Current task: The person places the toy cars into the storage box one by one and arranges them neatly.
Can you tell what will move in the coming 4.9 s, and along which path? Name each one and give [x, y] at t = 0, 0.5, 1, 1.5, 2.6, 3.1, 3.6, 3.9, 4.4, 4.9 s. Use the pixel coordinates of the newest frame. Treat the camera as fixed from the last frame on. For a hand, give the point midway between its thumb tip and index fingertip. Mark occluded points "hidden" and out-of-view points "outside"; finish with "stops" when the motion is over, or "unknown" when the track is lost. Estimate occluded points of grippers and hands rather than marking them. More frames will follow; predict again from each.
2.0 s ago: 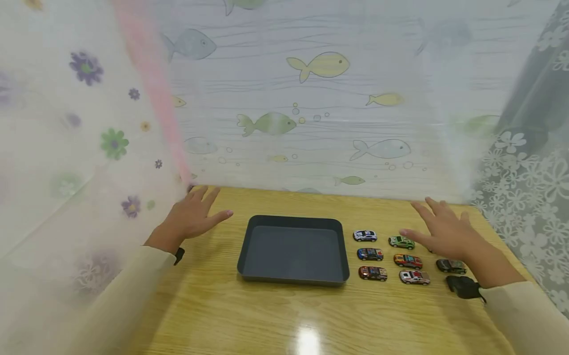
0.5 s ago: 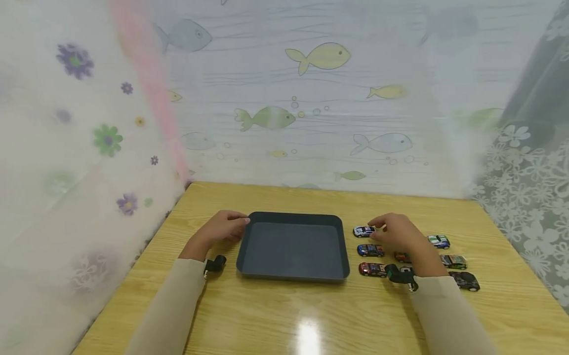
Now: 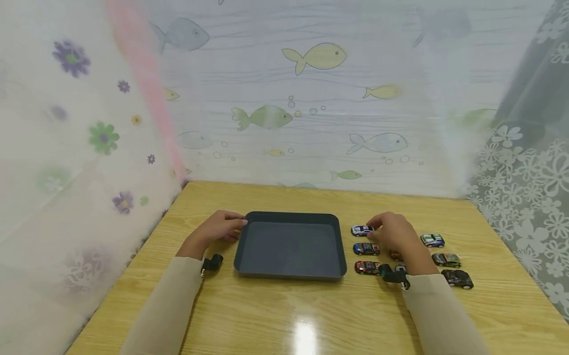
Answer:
white and blue toy car: [362, 230] [362, 230] [356, 225] [351, 219] [313, 224] [298, 231] [285, 230] [278, 230] [269, 228] [268, 228]
right hand: [363, 230] [363, 229] [358, 227] [352, 222] [314, 225] [298, 231] [286, 232] [279, 232] [270, 231] [269, 230]

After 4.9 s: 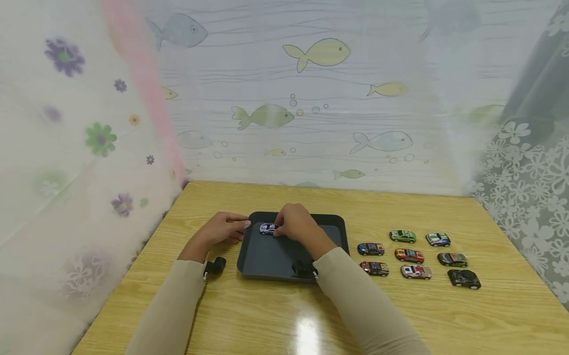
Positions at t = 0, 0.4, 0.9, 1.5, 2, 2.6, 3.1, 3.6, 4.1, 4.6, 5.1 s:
blue, black and orange toy car: [371, 248] [371, 248] [371, 248] [371, 248] [371, 248] [371, 248] [368, 248] [366, 248] [361, 247] [366, 235] [356, 225]
right hand: [271, 231] [277, 226] [294, 227] [330, 230] [361, 233] [371, 243] [368, 247] [366, 248] [362, 247] [366, 237] [356, 227]

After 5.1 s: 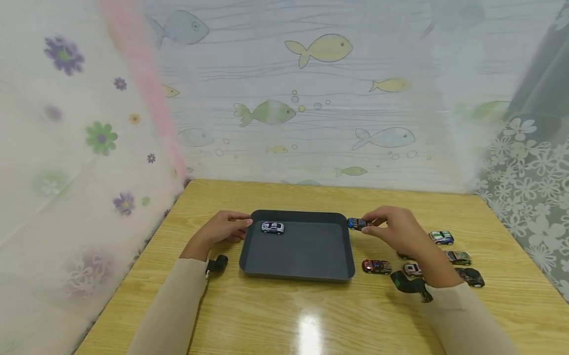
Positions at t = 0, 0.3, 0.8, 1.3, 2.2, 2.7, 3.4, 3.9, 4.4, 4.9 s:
blue, black and orange toy car: [359, 224] [352, 221] [337, 221] [322, 224] [298, 230] [284, 237] [271, 241] stops
right hand: [359, 225] [351, 223] [339, 223] [322, 225] [298, 232] [285, 240] [272, 241] [271, 243] [271, 243] [279, 235]

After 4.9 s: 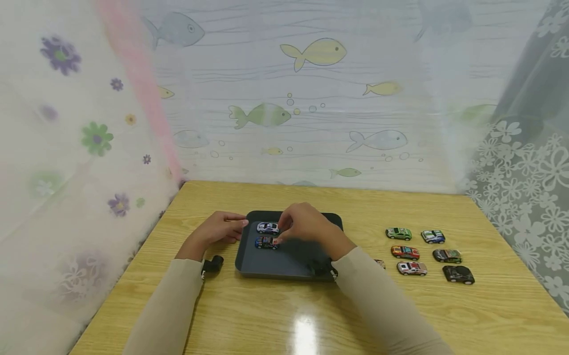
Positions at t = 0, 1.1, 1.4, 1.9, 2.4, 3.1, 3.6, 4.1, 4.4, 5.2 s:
red and black toy car: [380, 263] [380, 263] [380, 263] [372, 266] [373, 267] [372, 268] [372, 267] [369, 258] [368, 254] [350, 246]
right hand: [275, 235] [343, 238] [360, 244] [371, 261] [372, 267] [371, 267] [371, 266] [369, 259] [369, 255] [351, 249]

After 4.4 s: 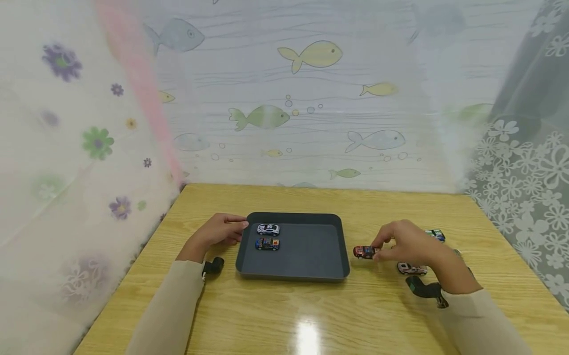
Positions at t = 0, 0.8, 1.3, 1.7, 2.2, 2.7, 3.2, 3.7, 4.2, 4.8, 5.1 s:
red and black toy car: [366, 252] [348, 244] [333, 243] [323, 243] [308, 243] [291, 239] [275, 247] [267, 252] [265, 258] stops
right hand: [368, 255] [351, 248] [337, 247] [326, 246] [311, 246] [294, 244] [278, 251] [269, 254] [266, 260] stops

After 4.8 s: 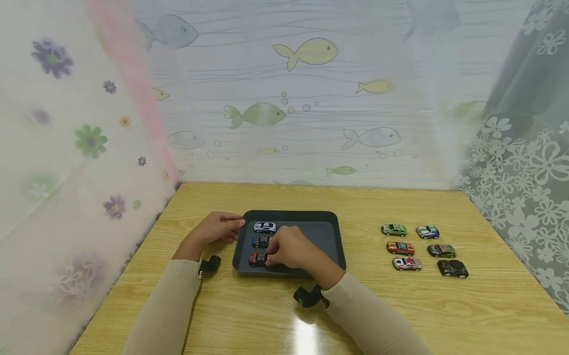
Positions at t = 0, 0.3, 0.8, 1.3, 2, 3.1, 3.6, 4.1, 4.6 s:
right hand: [263, 259] [264, 260] [264, 260] [281, 241] [334, 217] [388, 221] [389, 226] [385, 228] [382, 229]

